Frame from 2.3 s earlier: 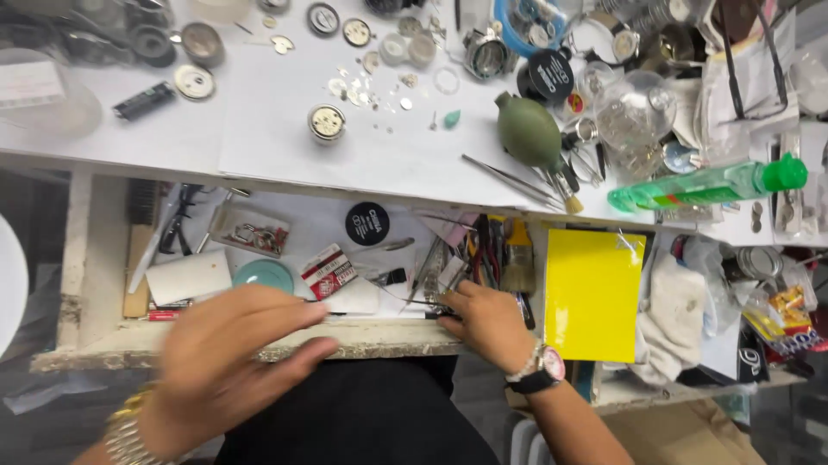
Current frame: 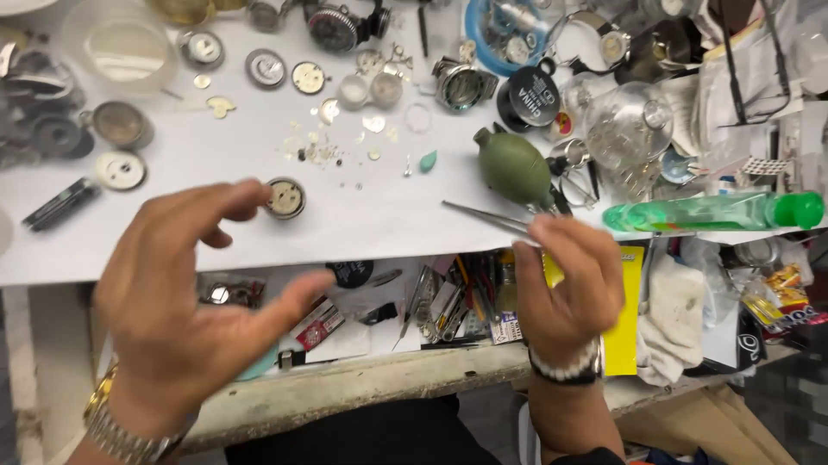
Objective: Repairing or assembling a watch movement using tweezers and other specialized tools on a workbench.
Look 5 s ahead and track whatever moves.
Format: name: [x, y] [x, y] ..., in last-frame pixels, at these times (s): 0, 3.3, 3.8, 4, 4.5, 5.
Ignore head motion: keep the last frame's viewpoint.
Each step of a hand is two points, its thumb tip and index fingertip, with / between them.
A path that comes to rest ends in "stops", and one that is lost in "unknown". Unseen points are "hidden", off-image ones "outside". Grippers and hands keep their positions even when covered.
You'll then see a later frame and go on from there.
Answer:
green rubber air blower: [512, 168] [402, 313] [382, 318] stops
left hand: [328, 281]/[258, 201] [350, 251]/[311, 226] [354, 334]/[351, 317] [334, 342]/[331, 340] outside [51, 435]/[69, 433]
right hand: [527, 238]/[546, 232] [389, 313]/[389, 299] [350, 326]/[353, 319] [357, 315]/[356, 307] [348, 307]/[349, 301] [354, 313]/[360, 308]

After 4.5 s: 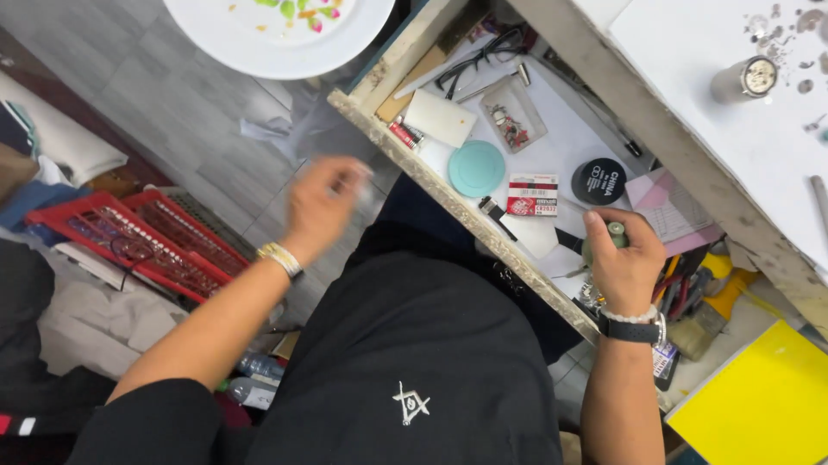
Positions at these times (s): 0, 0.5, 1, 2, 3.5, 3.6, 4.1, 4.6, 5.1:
green rubber air blower: [611, 238] [622, 241] [611, 239] [589, 235] [608, 237] [610, 233] [540, 185] hidden hidden
red and white battery card: [532, 195] [532, 195] [549, 197] hidden hidden hidden hidden hidden hidden
white paper scrap: [533, 234] [533, 234] [533, 234] [533, 234] [315, 139] [266, 120] hidden hidden hidden
clear plastic box of small parts: [514, 115] [514, 115] [514, 115] [514, 115] [514, 115] [514, 115] [514, 115] [559, 117] [566, 119]
left hand: [361, 174]/[363, 170] [305, 127]/[304, 138] [511, 219]/[508, 191] [306, 125]/[306, 133] [299, 128]/[314, 138] [243, 137]/[265, 122] [324, 145]/[337, 124] [312, 149]/[299, 149] [452, 241]/[453, 223]
right hand: [591, 214]/[597, 210] [602, 219]/[606, 221] [599, 216]/[594, 230] [567, 216]/[576, 212] [579, 225]/[590, 223] [583, 221]/[591, 217] [508, 177]/[545, 143] [580, 146]/[583, 125] [633, 223]/[633, 216]

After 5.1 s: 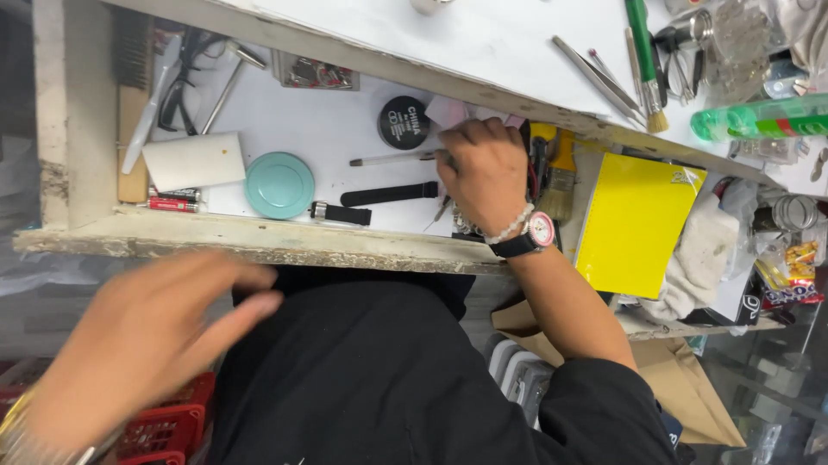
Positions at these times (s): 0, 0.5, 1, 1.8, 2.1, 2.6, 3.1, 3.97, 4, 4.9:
green rubber air blower: hidden hidden hidden hidden hidden [594, 189] [540, 198] [437, 215] [439, 214] [473, 182]
round black CHINA tin: [405, 121] [405, 121] [405, 121] [461, 187] [427, 176] [421, 170] stops
long black watch strap: [388, 194] [388, 194] [477, 171] hidden hidden [518, 183] [499, 182] [228, 58] [215, 41] [300, 134]
short black strap with buckle: [342, 213] [342, 213] [342, 213] [342, 213] [351, 215] [415, 207] [442, 199] [244, 48] [231, 28] [303, 136]
round teal lid: [279, 185] [279, 185] [279, 185] [226, 155] [226, 163] stops
thin clear pen-shaped tool: [392, 159] [402, 167] [308, 146] [270, 121] stops
left hand: [269, 313]/[264, 286] [354, 153]/[358, 153] [267, 89]/[277, 94] [310, 223]/[314, 194] [328, 228]/[330, 208] [414, 216]/[428, 188] [459, 200]/[467, 199] [241, 84]/[239, 9] [229, 64]/outside [303, 135]/[306, 130]
right hand: [446, 150]/[442, 143] [441, 194]/[442, 190] [474, 189]/[495, 158] [465, 209]/[458, 174] [426, 200]/[421, 161] [566, 175]/[576, 165] [505, 199]/[518, 186] [407, 211]/[411, 193] [407, 209]/[411, 190] [443, 174]/[447, 157]

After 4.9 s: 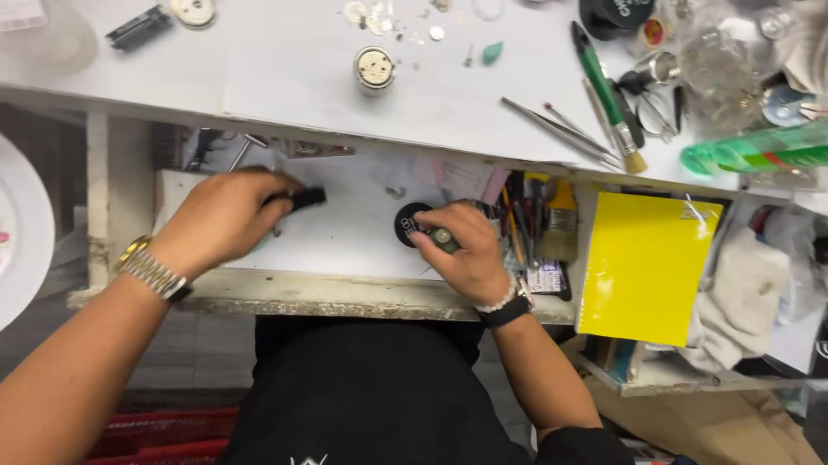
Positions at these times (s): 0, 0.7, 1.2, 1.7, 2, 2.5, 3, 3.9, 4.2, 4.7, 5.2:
green rubber air blower: [442, 239] [432, 241] hidden hidden hidden [445, 219] [501, 236] [466, 233] [429, 221] [429, 227] [445, 223]
round black CHINA tin: [413, 223] [413, 224] [427, 228] [399, 218] [439, 192] [435, 197] [442, 191] stops
long black watch strap: [298, 199] [291, 177] [276, 210] stops
small curved metal piece: [396, 192] [396, 192] [327, 265] [240, 357] hidden hidden hidden hidden hidden hidden hidden
left hand: [287, 204]/[294, 198] [288, 192]/[281, 178] [378, 199]/[390, 190] [234, 372]/[243, 360] [115, 334]/[114, 330] [123, 314]/[123, 311] [278, 341]/[274, 321] [355, 223]/[345, 221] [164, 367]/[163, 353] [95, 291]/[92, 295] [143, 334]/[122, 365]
right hand: [413, 233]/[415, 217] [411, 239]/[413, 211] [421, 252]/[424, 212] [391, 239]/[383, 204] [423, 222]/[418, 182] [418, 226]/[420, 203] [476, 234]/[488, 232] [436, 237]/[443, 222] [402, 230]/[403, 215] [399, 236]/[402, 225] [421, 224]/[432, 225]

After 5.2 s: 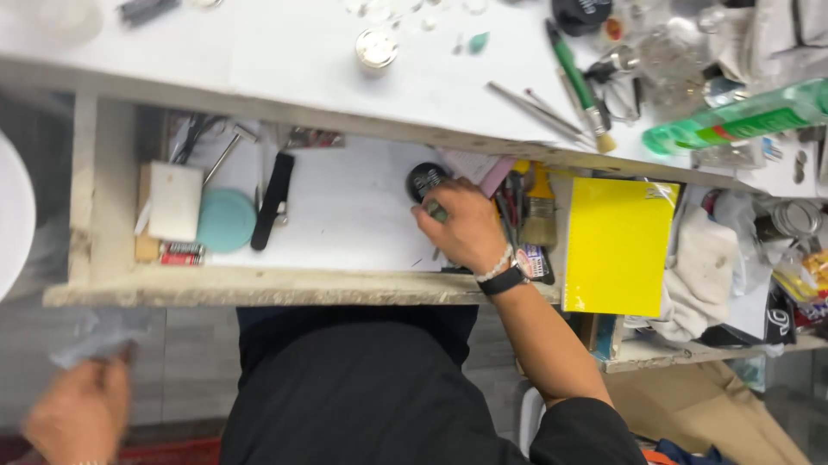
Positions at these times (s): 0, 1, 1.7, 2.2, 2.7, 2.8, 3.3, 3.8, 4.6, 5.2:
green rubber air blower: [437, 211] [527, 211] [517, 219] [491, 243] [491, 252] stops
watch movement on round holder: [376, 49] [376, 49] [376, 49] [376, 49] [376, 49] [376, 49] [382, 56] [391, 57] [394, 46] [394, 46]
watch winding stem with crown: [461, 48] [461, 48] [461, 48] [461, 48] [461, 48] [461, 48] [461, 48] [454, 79] [457, 69] [457, 69]
left hand: [125, 346]/[101, 381] [484, 223]/[470, 221] [415, 219]/[403, 225] [417, 233]/[380, 224] [435, 167]/[399, 157] [424, 115]/[385, 52] [406, 65]/outside [415, 64]/outside [407, 54]/outside [416, 64]/outside
right hand: [417, 209]/[427, 210] [634, 178]/[569, 178] [499, 174]/[502, 195] [500, 198]/[502, 180] [560, 158]/[567, 149] [499, 136]/[542, 103] [459, 31]/[485, 36] [459, 60]/[478, 50] [538, 75]/[550, 58] [545, 92]/[552, 79]

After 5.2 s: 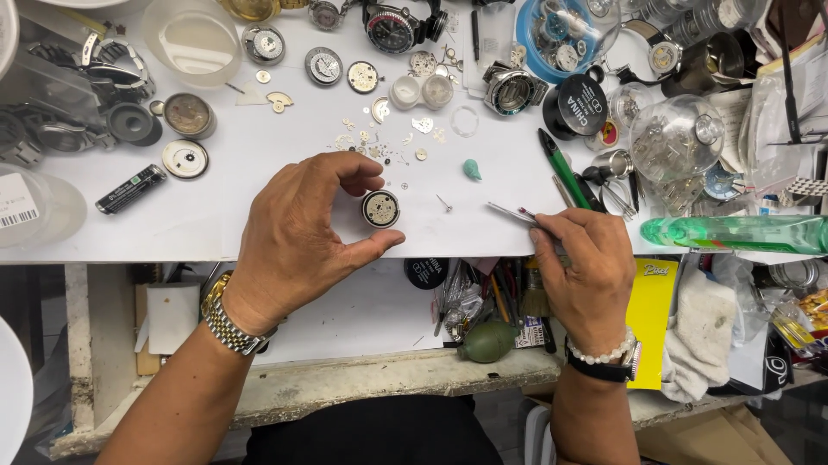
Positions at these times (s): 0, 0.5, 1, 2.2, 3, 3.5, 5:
steel tweezers: [528, 222] [582, 204] [630, 290] [562, 269] [605, 248] [577, 231] [523, 161]
watch movement on round holder: [380, 209] [382, 210] [364, 204] [349, 198] stops
left hand: [403, 237]/[371, 169] [403, 232]/[374, 171] [384, 218]/[360, 165] [478, 165]/[482, 178] [485, 226]/[500, 233] [371, 231]/[316, 163] [369, 226]/[327, 178]
right hand: [537, 228]/[544, 216] [574, 210]/[578, 204] [635, 332]/[640, 286] [507, 236]/[508, 223] [555, 232]/[559, 222] [548, 229]/[572, 207] [489, 147]/[491, 127]

